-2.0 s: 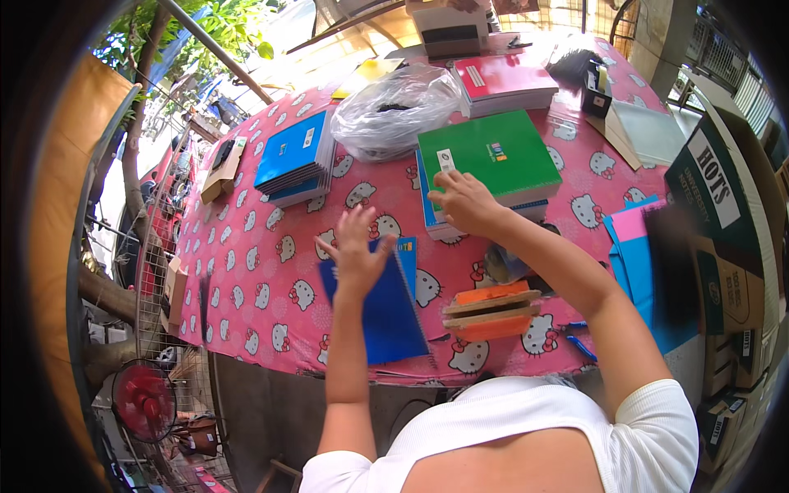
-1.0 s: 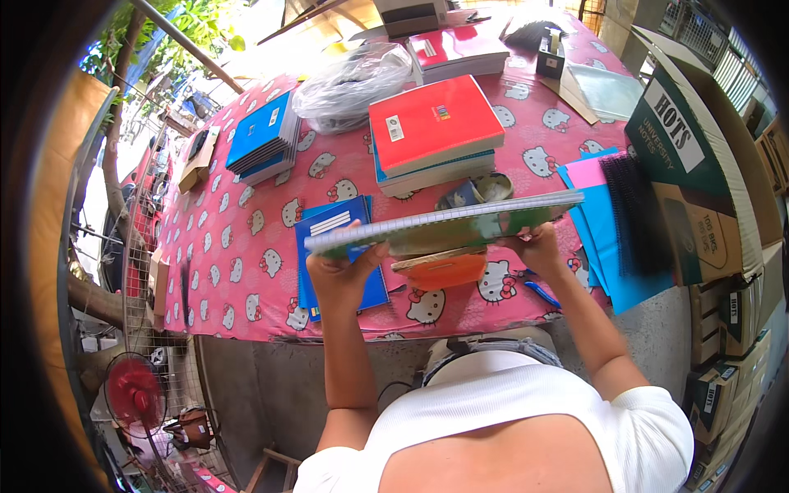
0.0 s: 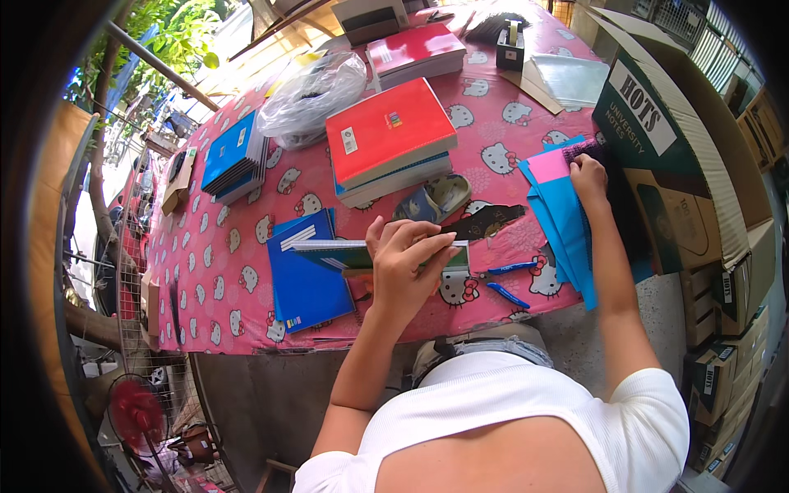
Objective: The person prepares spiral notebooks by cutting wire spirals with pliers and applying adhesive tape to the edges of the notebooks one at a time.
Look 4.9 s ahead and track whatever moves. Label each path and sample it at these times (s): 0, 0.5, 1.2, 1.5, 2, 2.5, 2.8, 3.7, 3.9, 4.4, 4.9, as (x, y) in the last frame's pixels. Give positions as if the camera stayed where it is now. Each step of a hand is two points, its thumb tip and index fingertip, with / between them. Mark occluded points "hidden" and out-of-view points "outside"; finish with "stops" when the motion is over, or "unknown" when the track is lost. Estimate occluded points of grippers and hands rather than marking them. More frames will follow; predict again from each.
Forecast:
green notebook: (370, 255) (361, 261) (358, 266) (357, 262) (354, 266) (358, 266) (389, 254) (433, 259) (435, 260) (418, 262) (418, 262)
blue slipper: (434, 200) (434, 200) (434, 200) (434, 200) (428, 205) (517, 193) (451, 209) (512, 182) (497, 188) (446, 200) (375, 222)
black wire spiral: hidden (509, 239) (529, 245) (535, 247) (468, 257) (480, 246) (470, 238) (479, 238) (478, 242) (442, 247) (435, 250)
left hand: (452, 249)/(450, 233) (447, 251)/(442, 237) (441, 256)/(435, 242) (442, 256)/(438, 243) (438, 263)/(423, 244) (436, 259)/(421, 255) (421, 253)/(402, 233) (416, 257)/(401, 249) (416, 256)/(400, 251) (386, 263)/(367, 252) (353, 260)/(327, 243)
right hand: (574, 162)/(577, 160) (482, 246)/(480, 228) (466, 246)/(469, 233) (461, 249)/(468, 242) (454, 223)/(441, 195) (506, 225)/(490, 184) (473, 219)/(454, 185) (495, 215)/(476, 182) (489, 214)/(471, 182) (452, 223)/(421, 187) (407, 225)/(384, 200)

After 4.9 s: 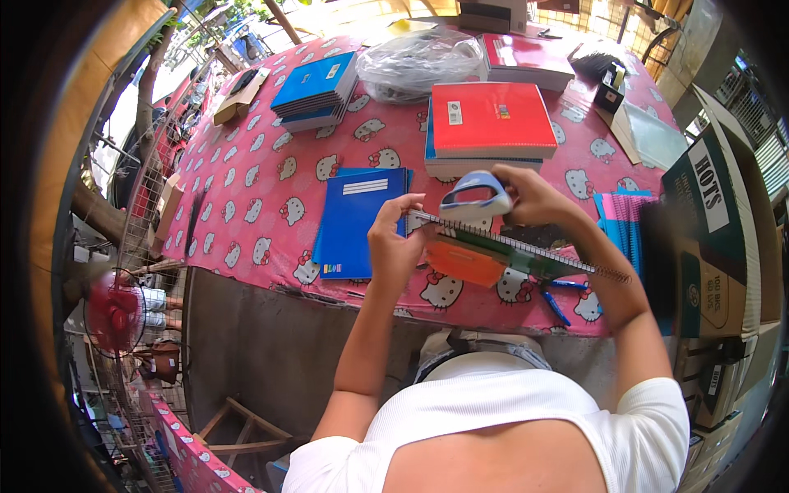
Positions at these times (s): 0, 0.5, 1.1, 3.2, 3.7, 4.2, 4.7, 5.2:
green notebook: (499, 249) (502, 243) (537, 230) (358, 219) stops
blue slipper: (476, 197) (511, 210) (498, 192) stops
blue-handled pliers: (556, 296) (556, 296) (550, 273) (562, 285) stops
black wire spiral: (518, 244) (509, 227) (552, 214) (397, 217) stops
left hand: (439, 225)/(420, 199) (422, 210)/(423, 201) (501, 210)/(501, 201) (459, 256)/(480, 231) (464, 253)/(481, 225) stops
right hand: (503, 212)/(488, 181) (559, 259)/(558, 234) (539, 292)/(565, 252) (446, 142)/(434, 142) (447, 147)/(436, 141) (452, 157)/(442, 152) (454, 155)/(441, 148) (451, 150)/(442, 149)

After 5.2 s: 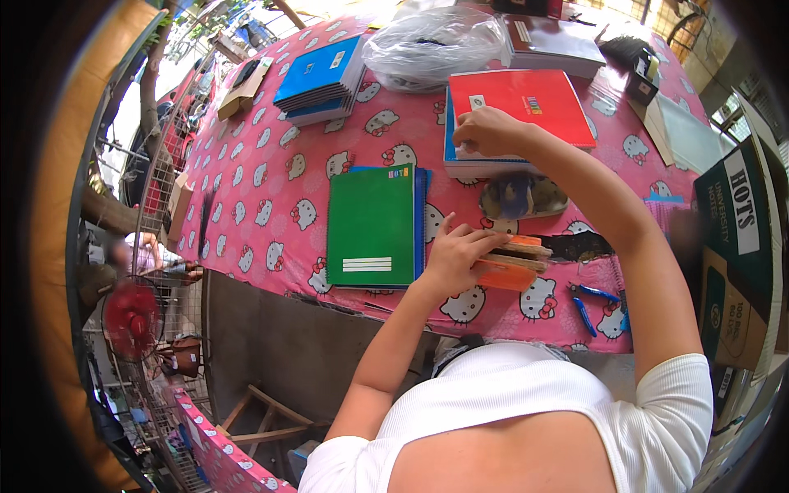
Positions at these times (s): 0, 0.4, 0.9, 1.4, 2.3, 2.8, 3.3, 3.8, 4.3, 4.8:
red notebook: (523, 108) (523, 108) (522, 107) (500, 84) (502, 127) (489, 237) (464, 237) (468, 238) (461, 240) (472, 230)
black wire spiral: hidden hidden hidden hidden hidden hidden (610, 256) (616, 270) (620, 271) (613, 264)
left hand: (482, 263)/(506, 235) (476, 263)/(503, 236) (483, 266)/(501, 235) (456, 97)/(451, 85) (441, 139)/(429, 118) (524, 270)/(499, 220) (562, 253)/(559, 241) (570, 261)/(564, 247) (556, 265)/(556, 250) (560, 265)/(562, 252)
right hand: (470, 148)/(461, 147) (466, 148)/(460, 147) (465, 143)/(458, 144) (533, 88)/(550, 38) (578, 182)/(581, 156) (547, 272)/(547, 259) (593, 255)/(596, 234) (590, 266)/(589, 255) (589, 268)/(594, 259) (585, 268)/(592, 250)

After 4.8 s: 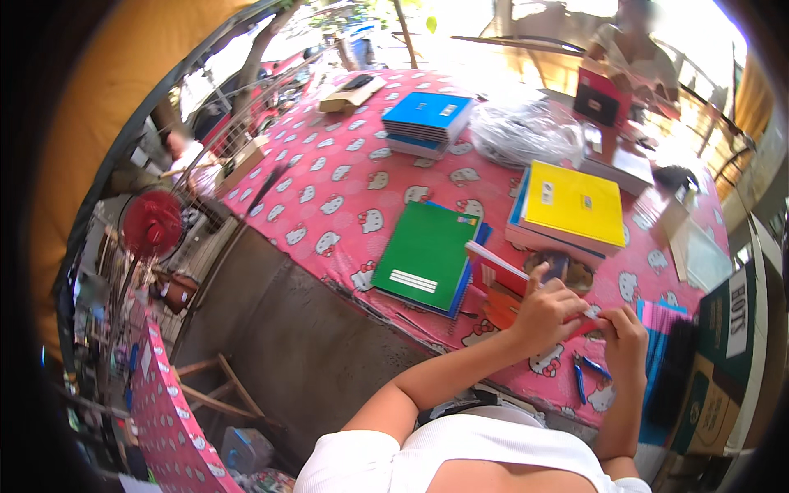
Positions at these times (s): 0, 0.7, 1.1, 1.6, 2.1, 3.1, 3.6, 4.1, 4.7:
red notebook: (514, 281) (514, 280) (513, 279) (510, 281) (519, 281) (545, 299) (539, 295) stops
blue slipper: (560, 270) (560, 270) (560, 270) (560, 270) (563, 263) (594, 261) (600, 251) (540, 246) (569, 268)
black wire spiral: (620, 324) (619, 320) (615, 319) hidden hidden (596, 313) (573, 297) (558, 286) (546, 277)
left hand: (579, 319)/(584, 307) (580, 318)/(587, 286) (580, 317)/(587, 288) (577, 321)/(583, 301) (576, 323)/(574, 301) (532, 293)/(524, 271) (521, 275)/(503, 252) (496, 255)/(481, 228) (479, 251)/(481, 234)
right hand: (598, 324)/(607, 310) (599, 320)/(605, 313) (598, 317)/(604, 312) (600, 294)/(595, 283) (580, 285)/(584, 269) (590, 291)/(586, 258) (562, 277)/(555, 246) (549, 266)/(538, 232) (572, 294)/(587, 281)

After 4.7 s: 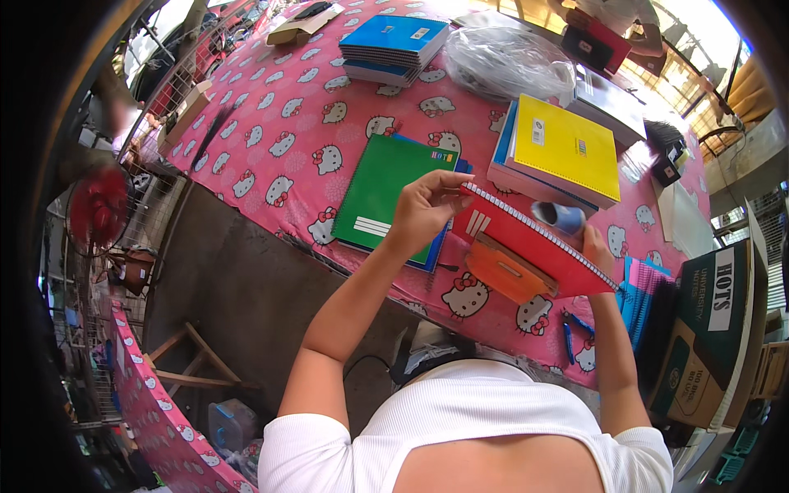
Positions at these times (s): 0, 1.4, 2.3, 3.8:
red notebook: (530, 246) (603, 273) (402, 195) (402, 195)
blue slipper: (558, 217) (569, 239) stops
blue-handled pliers: (573, 330) (606, 324) (577, 337) (577, 337)
black wire spiral: (542, 233) (628, 272) (443, 211) hidden
left hand: (465, 198)/(467, 178) (600, 265)/(608, 262) (469, 140)/(461, 118) (514, 270)/(534, 250)
right hand: (560, 246)/(577, 234) (602, 327)/(593, 300) (522, 167)/(513, 151) (523, 143)/(512, 142)

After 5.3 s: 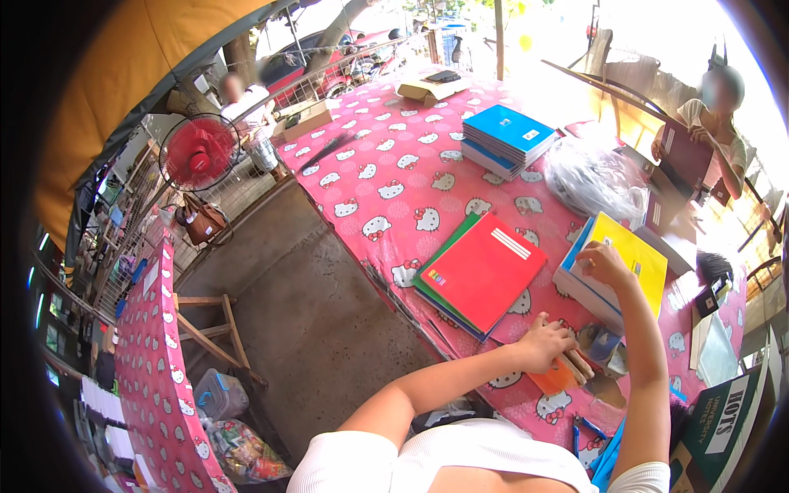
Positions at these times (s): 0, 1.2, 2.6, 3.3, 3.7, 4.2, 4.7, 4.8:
yellow notebook: (629, 259) (633, 261) (637, 259) (605, 331) (603, 339) (559, 326) stops
left hand: (550, 365)/(571, 346) (572, 283)/(576, 262) (591, 253)/(589, 234) (559, 304)/(554, 288) (558, 308)/(560, 292) (595, 388)/(630, 356) (614, 383)/(614, 377) (610, 386)/(611, 381)
right hand: (586, 271)/(577, 258) (595, 260)/(584, 250) (639, 322)/(650, 309) (593, 383)/(613, 370) (591, 387)/(604, 378) (569, 400)/(577, 388) (660, 408)/(668, 405) (668, 411)/(674, 405)

